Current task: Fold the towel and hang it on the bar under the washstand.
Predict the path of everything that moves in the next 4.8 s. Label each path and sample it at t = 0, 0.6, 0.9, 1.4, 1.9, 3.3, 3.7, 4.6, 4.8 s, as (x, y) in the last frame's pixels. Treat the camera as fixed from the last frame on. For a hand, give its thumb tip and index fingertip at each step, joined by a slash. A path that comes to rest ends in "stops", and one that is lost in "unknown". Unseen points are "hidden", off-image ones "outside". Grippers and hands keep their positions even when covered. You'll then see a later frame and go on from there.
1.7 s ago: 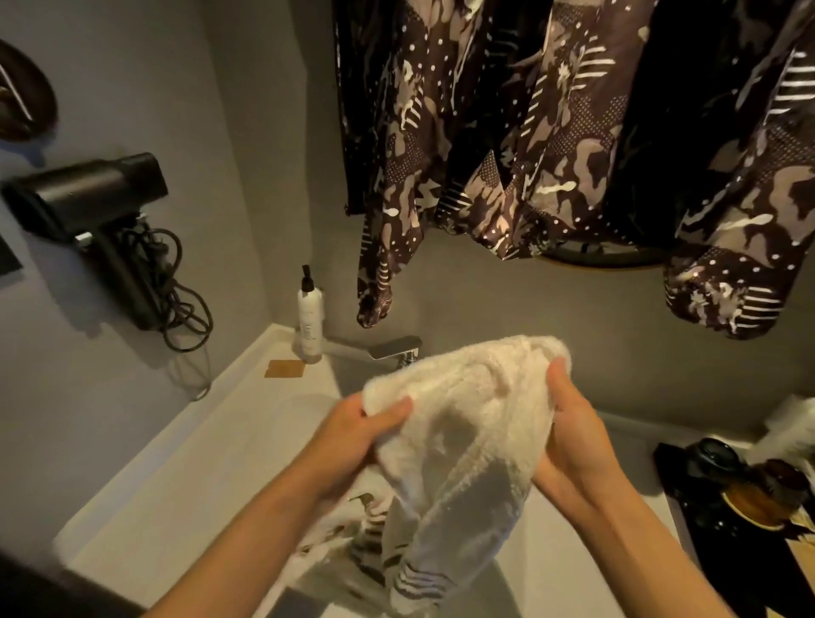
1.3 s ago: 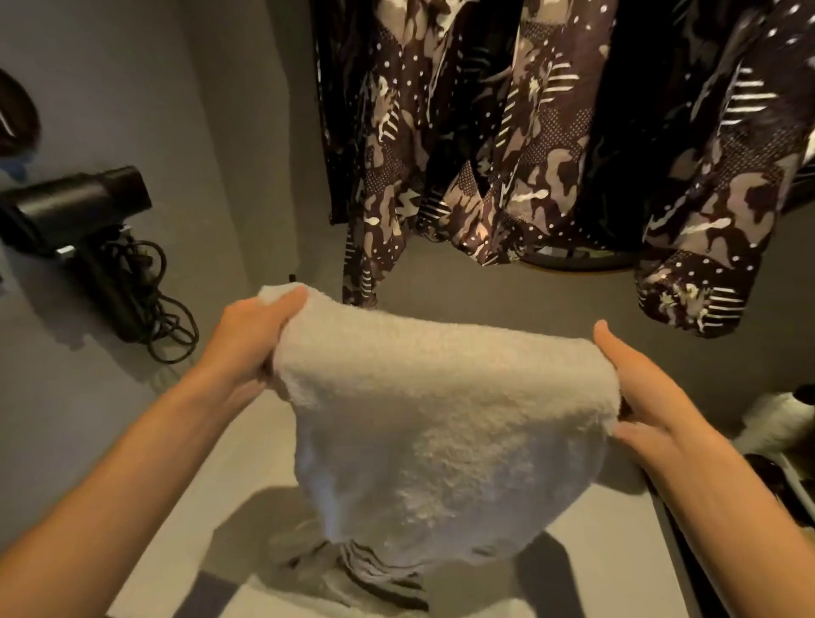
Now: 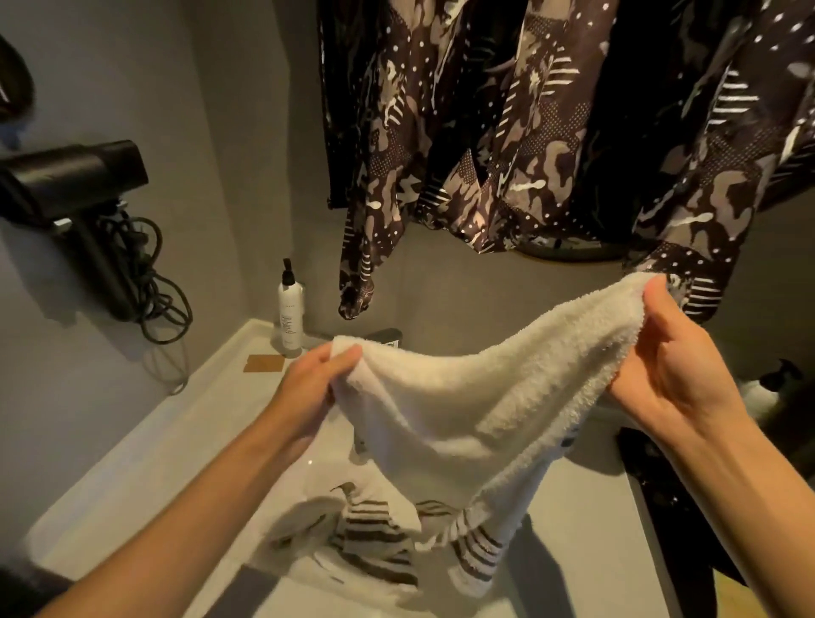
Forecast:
white towel with dark stripes: (481, 427) (424, 313) (432, 356) (405, 376) (404, 391) (429, 399) (433, 426) (435, 456) (451, 472)
left hand: (361, 356)/(373, 358) (264, 136)/(250, 145) (277, 241)/(288, 216) (305, 269)/(272, 276) (401, 266)/(387, 285) (363, 277)/(392, 297) (387, 373)/(442, 383) (468, 350)/(463, 355) (463, 361)/(471, 350)
right hand: (647, 273)/(598, 279) (733, 164)/(691, 174) (668, 225)/(657, 228) (585, 315)/(603, 304) (446, 274)/(449, 288) (480, 280)/(456, 289) (476, 343)/(483, 346) (473, 436)/(467, 400) (600, 416)/(506, 471)

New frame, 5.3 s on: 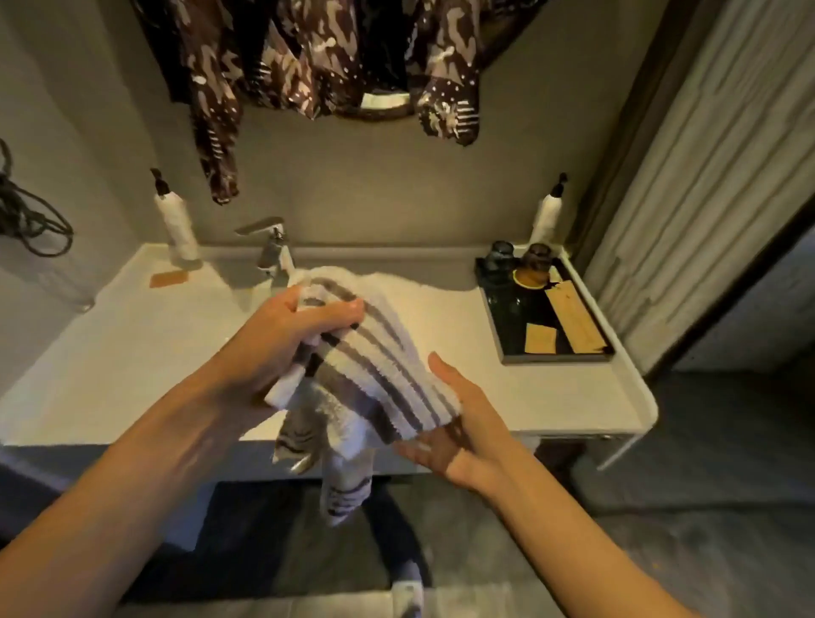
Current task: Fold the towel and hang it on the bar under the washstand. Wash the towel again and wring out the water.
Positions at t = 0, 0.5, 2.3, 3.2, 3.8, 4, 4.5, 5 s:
white towel with dark stripes: (359, 376) (581, 588) (562, 457) (550, 450) (550, 450) hidden hidden hidden
white towel with dark stripes: (244, 382) (244, 382) (244, 382) (244, 382) (244, 382) (244, 382) (243, 385) (202, 303)
left hand: (368, 313)/(365, 316) (550, 558)/(546, 562) (551, 449)/(534, 455) (520, 510)/(516, 479) (236, 437)/(249, 430) (202, 412)/(218, 412) (201, 384)/(214, 383) (161, 291)/(213, 297)
right hand: (432, 357)/(393, 375) (615, 552)/(591, 557) (580, 433)/(579, 440) (568, 500)/(564, 478) (315, 389)/(323, 407) (298, 363)/(297, 368) (252, 377)/(249, 373) (213, 302)/(209, 301)

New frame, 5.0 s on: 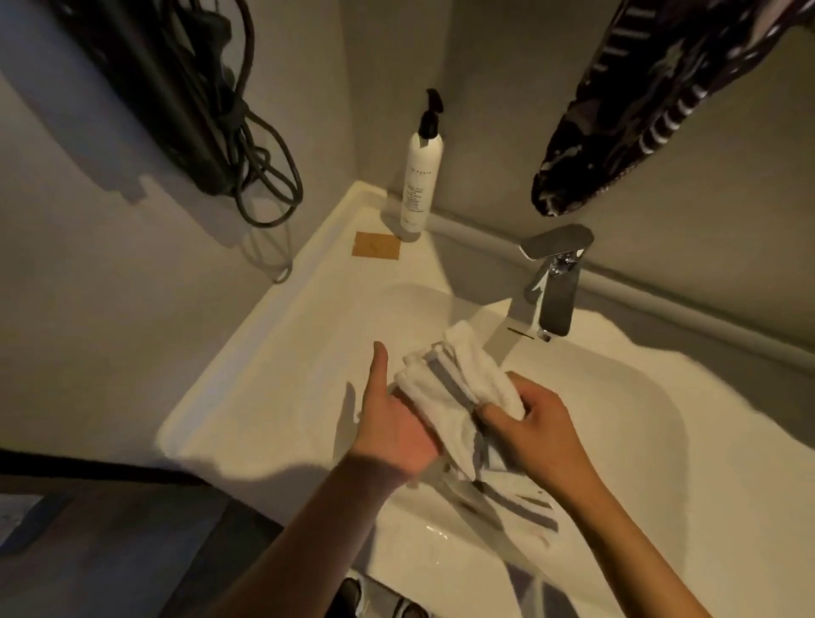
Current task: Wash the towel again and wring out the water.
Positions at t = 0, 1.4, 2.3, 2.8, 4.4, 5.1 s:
white towel with dark stripes: (458, 395) (468, 456) hidden hidden (631, 462) (629, 371)
left hand: (398, 343)/(460, 362) (488, 428)/(465, 441) unknown
right hand: (477, 402)/(475, 404) (473, 481)/(476, 460) unknown

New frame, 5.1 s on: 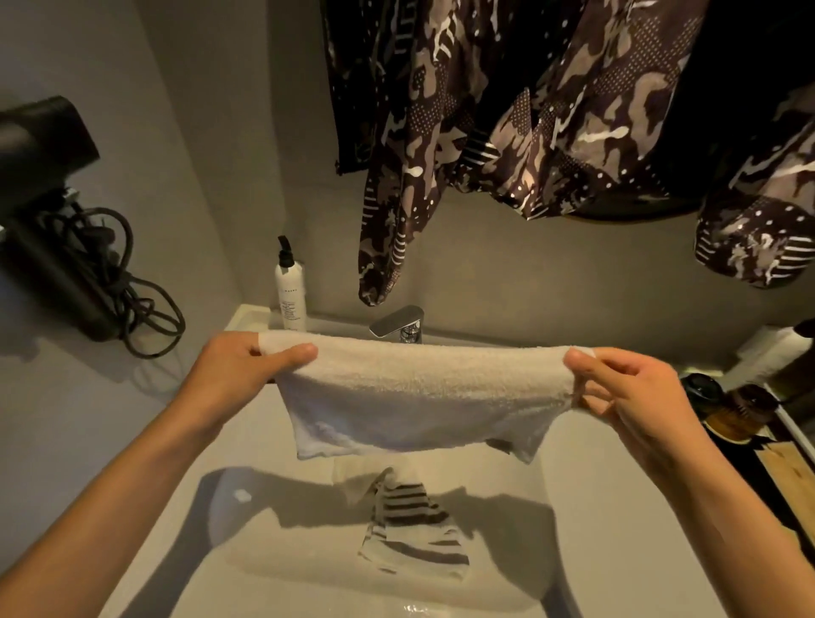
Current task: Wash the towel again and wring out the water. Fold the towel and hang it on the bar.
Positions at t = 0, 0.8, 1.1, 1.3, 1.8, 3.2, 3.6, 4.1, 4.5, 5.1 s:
white towel with dark stripes: (420, 392) (436, 400) (444, 387) (448, 403) (501, 417) outside outside outside outside outside
left hand: (316, 347)/(308, 352) (359, 359)/(343, 375) (443, 358)/(445, 353) (433, 351)/(453, 348) (466, 402)/(442, 360) outside outside outside outside outside
right hand: (568, 357)/(559, 364) (518, 370)/(513, 371) (446, 395)/(419, 389) (538, 377)/(533, 361) (527, 396)/(520, 377) outside outside outside outside outside

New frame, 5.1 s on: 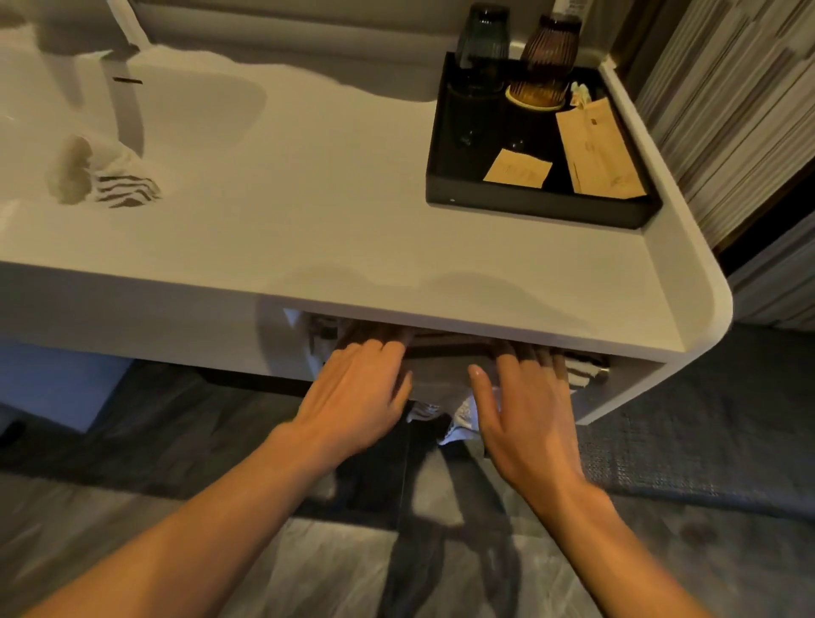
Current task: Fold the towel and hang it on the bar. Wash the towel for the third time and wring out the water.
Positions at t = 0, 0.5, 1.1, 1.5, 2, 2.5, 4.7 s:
white towel with dark stripes: (443, 367) (262, 268) hidden hidden hidden hidden hidden
white towel with dark stripes: (111, 178) (111, 178) (111, 178) (120, 213) (10, 95) outside outside
left hand: (407, 369)/(398, 357) outside outside outside outside/(7, 115) outside outside
right hand: (489, 366)/(488, 389) outside outside (51, 157)/(74, 139) outside outside outside

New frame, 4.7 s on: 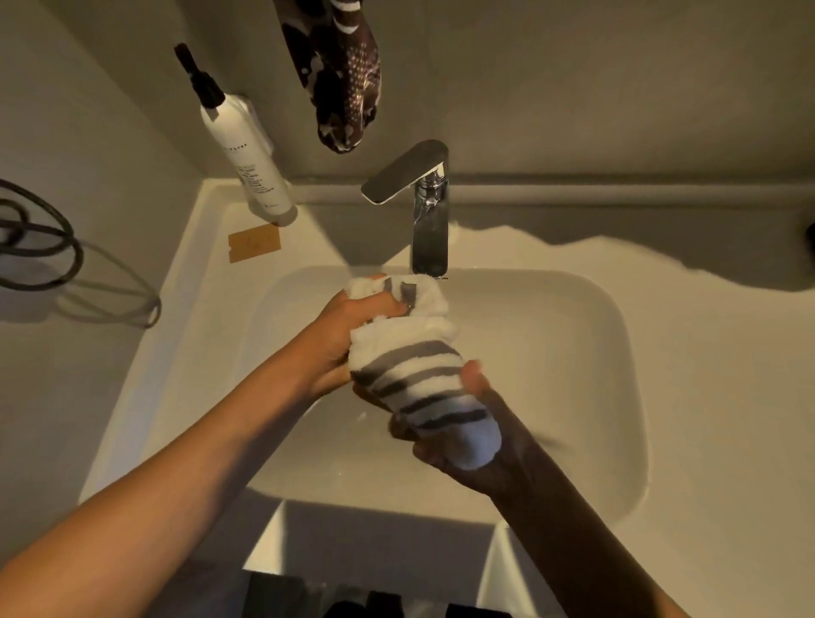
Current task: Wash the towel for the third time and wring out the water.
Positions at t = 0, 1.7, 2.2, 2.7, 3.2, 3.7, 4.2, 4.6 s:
white towel with dark stripes: (414, 372) (410, 398) (430, 410) (407, 388) (412, 399) (430, 415) (464, 388) (414, 353)
left hand: (409, 307)/(414, 305) (403, 334)/(387, 329) (449, 329)/(434, 321) (432, 328)/(425, 323) (430, 350)/(423, 348) (435, 352)/(425, 374) (398, 361)/(422, 361) unknown
right hand: (412, 390)/(380, 420) (456, 362)/(397, 385) (414, 432)/(380, 427) (375, 410)/(373, 379) (383, 425)/(386, 400) (401, 441)/(407, 419) (480, 446)/(456, 391) (589, 414)/(568, 338)

